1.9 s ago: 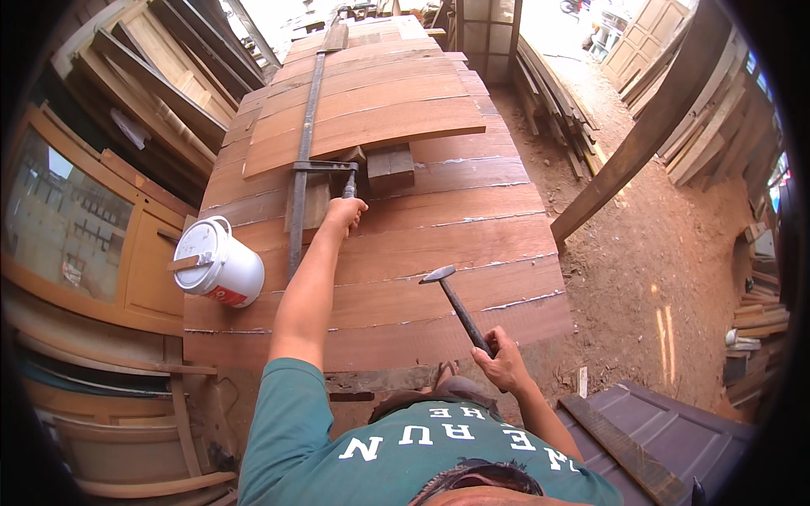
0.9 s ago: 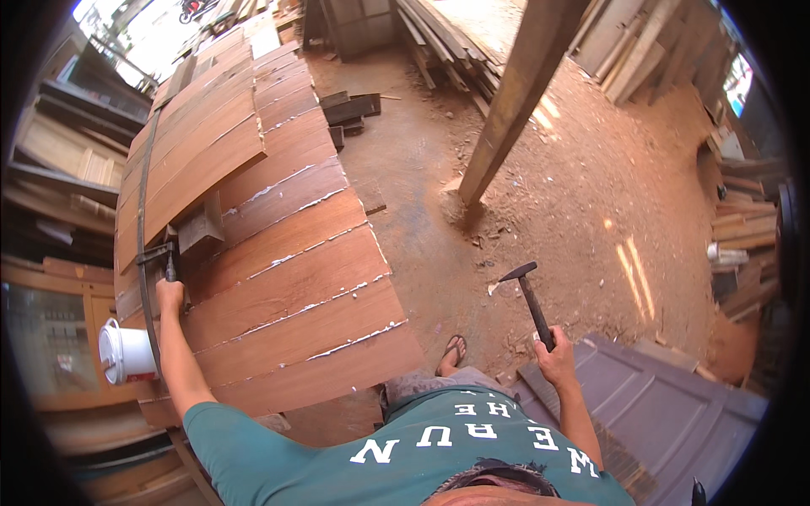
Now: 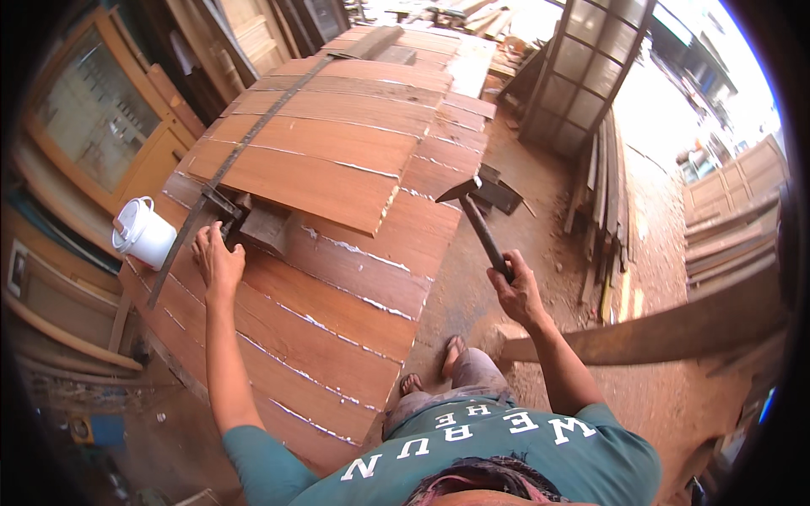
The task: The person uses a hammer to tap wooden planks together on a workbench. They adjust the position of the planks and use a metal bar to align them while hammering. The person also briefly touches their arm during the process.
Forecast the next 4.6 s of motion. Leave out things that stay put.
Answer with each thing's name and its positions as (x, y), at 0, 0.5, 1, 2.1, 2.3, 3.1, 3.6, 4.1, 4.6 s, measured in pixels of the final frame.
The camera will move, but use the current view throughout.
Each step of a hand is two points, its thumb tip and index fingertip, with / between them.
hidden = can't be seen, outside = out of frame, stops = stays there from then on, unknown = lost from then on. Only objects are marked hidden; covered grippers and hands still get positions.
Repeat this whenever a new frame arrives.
hammer with dark handle: (481, 228) (448, 140) (404, 140) (381, 129) (389, 127) (382, 70) (383, 109) (396, 59) (409, 66)
left hand: (234, 249)/(219, 224) (413, 220)/(407, 220) (393, 198)/(390, 204) (388, 204)/(388, 206) (382, 209)/(381, 211) (398, 165)/(394, 170) (398, 168)/(390, 176) (424, 143)/(417, 150) (423, 134)/(420, 137)
right hand: (492, 269)/(498, 264) (475, 160)/(477, 152) (447, 137)/(435, 126) (425, 118)/(407, 109) (430, 116)/(415, 111) (423, 77)/(408, 68) (424, 106)/(405, 98) (431, 68)/(418, 58) (442, 71)/(430, 62)

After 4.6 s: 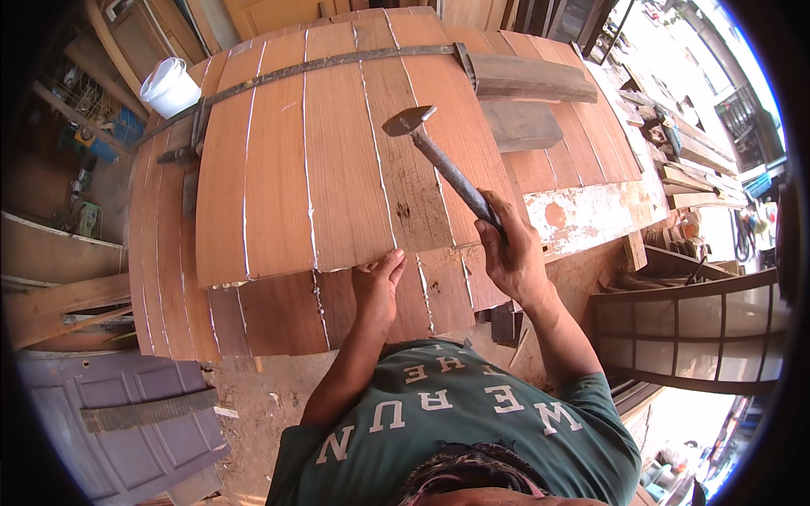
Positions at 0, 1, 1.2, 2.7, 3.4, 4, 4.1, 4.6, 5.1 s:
hammer with dark handle: (447, 168) (494, 158) (516, 145) outside (381, 26) (357, 17) (335, 8) (326, 40) (276, 44)
left hand: (395, 252)/(391, 249) (403, 263)/(399, 257) (427, 262)/(421, 255) (446, 248)/(436, 238) (451, 253)/(440, 244) (455, 249)/(451, 244) (455, 249)/(450, 242) (463, 247)/(456, 240) (465, 244)/(467, 248)
right hand: (483, 224)/(486, 192) (518, 215)/(521, 188) (532, 206)/(537, 180) (483, 37)/(486, 23) (413, 39)/(412, 30) (385, 39)/(385, 33) (365, 41)/(366, 32) (348, 48)/(348, 40) (293, 51)/(290, 42)

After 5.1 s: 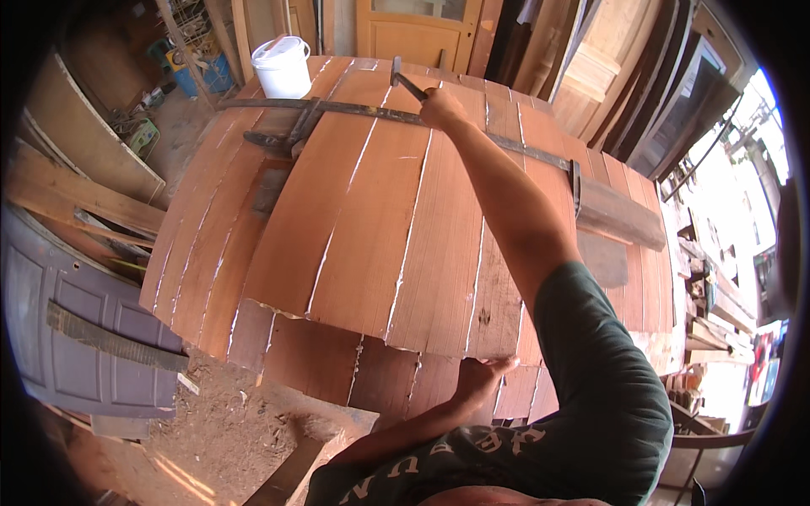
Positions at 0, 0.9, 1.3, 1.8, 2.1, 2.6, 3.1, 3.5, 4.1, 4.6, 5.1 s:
hammer with dark handle: (409, 85) (395, 77) (454, 46) (516, 83) (509, 83) (547, 133) (569, 255) (555, 263) (568, 269) (596, 277) (553, 302)
left hand: (513, 356)/(510, 359) (513, 356)/(509, 358) (511, 358)/(505, 345) (505, 355)/(499, 350) (502, 353)/(498, 351) (504, 355)/(500, 348) (497, 356)/(494, 351) (494, 354)/(490, 351) (497, 353)/(493, 350) (299, 322)/(309, 285) (245, 153)/(256, 131)
right hand: (423, 100)/(422, 88) (415, 106)/(412, 91) (476, 77)/(474, 60) (532, 127)/(530, 112) (521, 120)/(519, 104) (563, 172)/(563, 152) (582, 304)/(590, 278) (574, 316)/(582, 287) (580, 319)/(588, 298) (594, 330)/(597, 314) (542, 361)/(551, 348)

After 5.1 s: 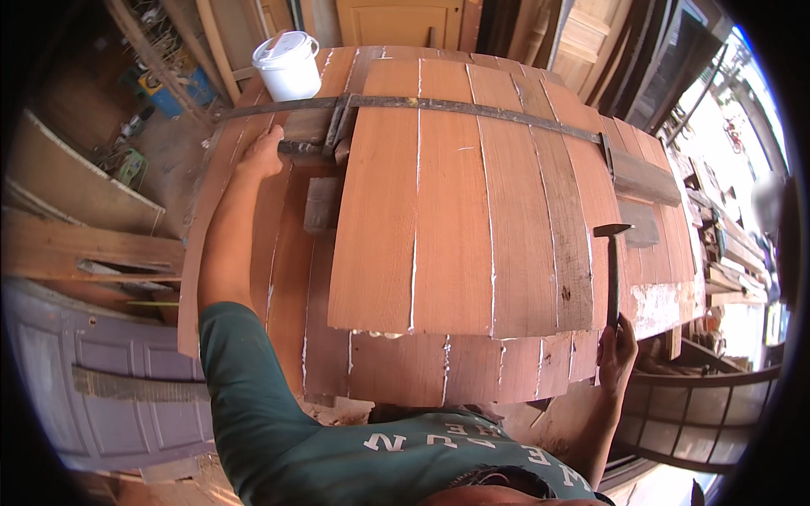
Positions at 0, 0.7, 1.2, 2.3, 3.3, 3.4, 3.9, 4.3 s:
hammer with dark handle: (613, 273) (586, 270) (599, 293) (608, 303) (621, 350) (621, 356) (624, 353) (612, 338)
left hand: (271, 161)/(279, 135) (283, 179)/(283, 170) (282, 169)/(284, 160) (284, 167)/(286, 160) (282, 169)/(284, 164) (283, 167)/(284, 162) (283, 169)/(287, 163) (282, 162)/(285, 150)
right hand: (611, 327)/(614, 314) (583, 327)/(588, 314) (586, 351)/(593, 339) (588, 352)/(592, 341) (594, 394)/(598, 383) (593, 399)/(596, 389) (597, 396)/(600, 385) (587, 386)/(591, 374)

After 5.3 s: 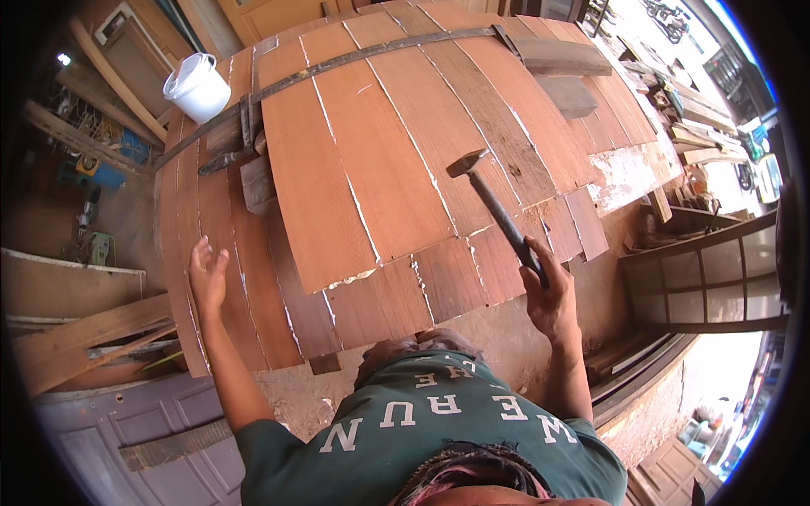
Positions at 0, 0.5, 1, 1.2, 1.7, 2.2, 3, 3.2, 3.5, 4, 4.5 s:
hammer with dark handle: (496, 213) (444, 216) (287, 217) (296, 198) (275, 231) (189, 253) (136, 148) (153, 122) (173, 88) (208, 52) (249, 45)
left hand: (223, 252)/(205, 238) (224, 348)/(210, 339) (207, 391)/(196, 384) (206, 406)/(199, 399) (134, 290)/(132, 275) (175, 333)/(176, 336) (148, 190)/(152, 186) (157, 164)/(161, 162) (173, 162)/(173, 171) (210, 79)/(211, 81) (291, 18)/(297, 20)
right hand: (526, 270)/(531, 241) (485, 268)/(480, 235) (298, 278)/(310, 255) (289, 236)/(303, 211) (265, 254)/(282, 235) (181, 282)/(199, 272) (134, 171)/(136, 169) (145, 140)/(146, 141) (160, 106)/(163, 107) (200, 58)/(202, 60) (242, 45)/(243, 49)

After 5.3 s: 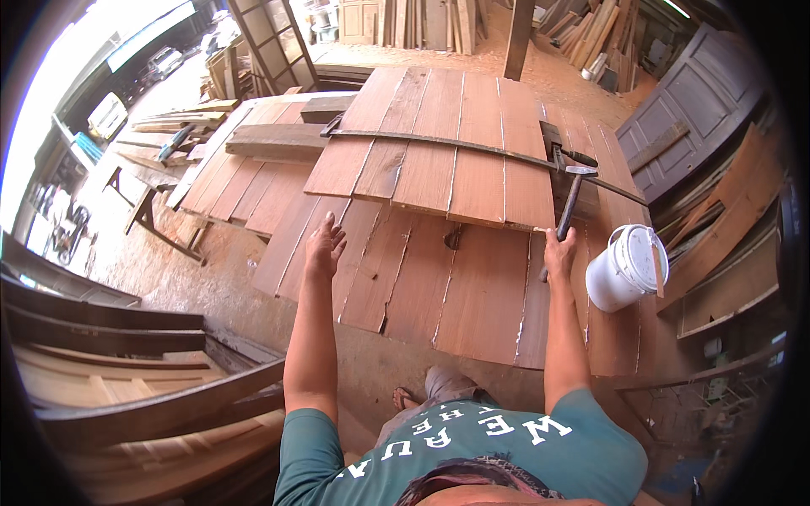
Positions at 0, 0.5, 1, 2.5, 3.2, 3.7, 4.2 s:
hammer with dark handle: (570, 205) (571, 207) (440, 175) (417, 167) (414, 180) (416, 162) (406, 189)
left hand: (332, 216)/(335, 220) (350, 191)/(346, 194) (359, 196)/(360, 202) (358, 196)/(361, 200) (396, 201)/(393, 203) stops
right hand: (552, 229)/(559, 233) (551, 234)/(558, 239) (438, 209)/(450, 201) (428, 203)/(434, 176) (427, 217)/(433, 189) (422, 204)/(429, 175) (427, 227)/(429, 199)

